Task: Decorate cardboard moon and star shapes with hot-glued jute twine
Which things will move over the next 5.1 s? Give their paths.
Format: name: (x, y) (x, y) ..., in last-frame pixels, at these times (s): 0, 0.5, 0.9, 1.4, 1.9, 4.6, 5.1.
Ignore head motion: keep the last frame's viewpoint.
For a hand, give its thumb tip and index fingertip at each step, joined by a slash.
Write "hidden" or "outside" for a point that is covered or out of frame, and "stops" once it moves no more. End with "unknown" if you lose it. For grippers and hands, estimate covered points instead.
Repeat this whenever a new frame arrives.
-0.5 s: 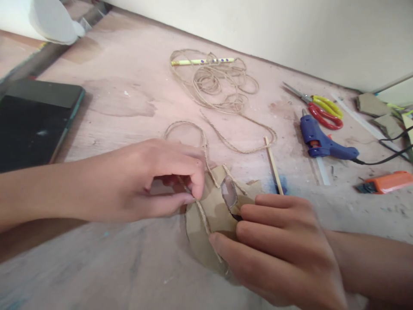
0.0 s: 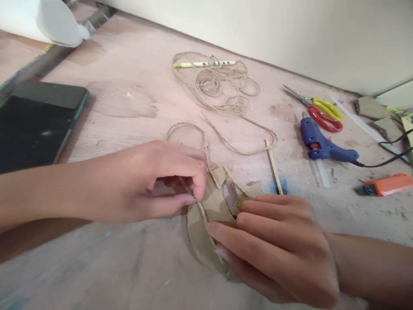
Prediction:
blue hot glue gun: (321, 146) (321, 146) (321, 146) (321, 146) (321, 146) (325, 134) (343, 154)
cardboard moon and star with jute twine attached: (215, 216) (216, 214) (217, 211) (217, 207) (217, 205) (222, 233) (214, 234)
right hand: (228, 234)/(211, 234) (219, 239)/(212, 238) (210, 258)/(205, 226) (211, 255)/(205, 222) (208, 256)/(205, 223) (323, 150)/(325, 130) (321, 161)/(335, 150)

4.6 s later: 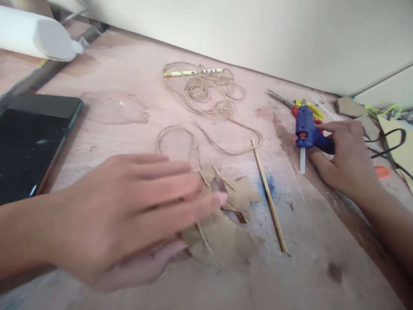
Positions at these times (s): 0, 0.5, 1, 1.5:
blue hot glue gun: (308, 133) (322, 151) (307, 171) (306, 166)
cardboard moon and star with jute twine attached: (219, 234) (211, 236) (221, 234) (205, 207)
right hand: (308, 148)/(308, 130) (305, 158)/(316, 148) (282, 175)/(288, 164) (278, 173)/(282, 164)

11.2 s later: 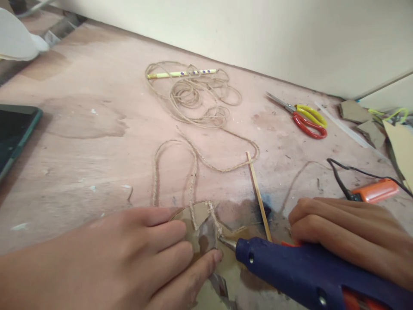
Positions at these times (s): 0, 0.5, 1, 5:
blue hot glue gun: (316, 277) (328, 275) (324, 271) (291, 236)
cardboard moon and star with jute twine attached: (206, 280) (207, 282) (207, 284) (189, 259)
right hand: (319, 252)/(302, 257) (308, 238)/(316, 258) (315, 239)/(318, 255) (254, 229)/(271, 225)

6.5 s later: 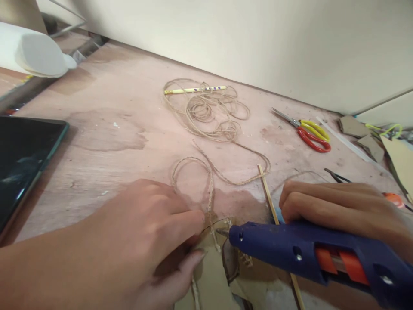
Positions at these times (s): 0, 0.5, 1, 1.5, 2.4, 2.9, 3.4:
blue hot glue gun: (313, 255) (318, 268) (316, 272) (320, 265) (323, 284) (329, 275) hidden
right hand: (284, 246)/(304, 242) (292, 234)/(312, 251) (289, 239)/(309, 249) (284, 249)/(313, 249) (298, 255)/(316, 260) (295, 239)/(331, 256) unknown

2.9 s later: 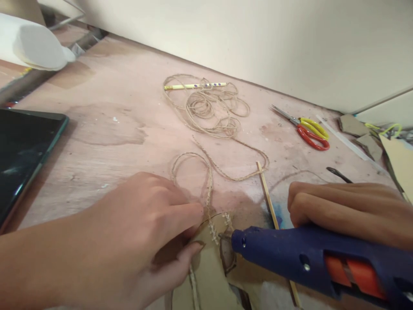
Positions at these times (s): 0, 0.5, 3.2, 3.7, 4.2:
blue hot glue gun: (319, 262) hidden hidden hidden (320, 294)
cardboard moon and star with jute twine attached: (210, 274) (210, 270) (233, 305) (232, 303) (232, 299)
left hand: (193, 229)/(184, 251) (193, 229)/(181, 249) (216, 284)/(209, 265) (195, 239)/(197, 277) (207, 247)/(197, 255)

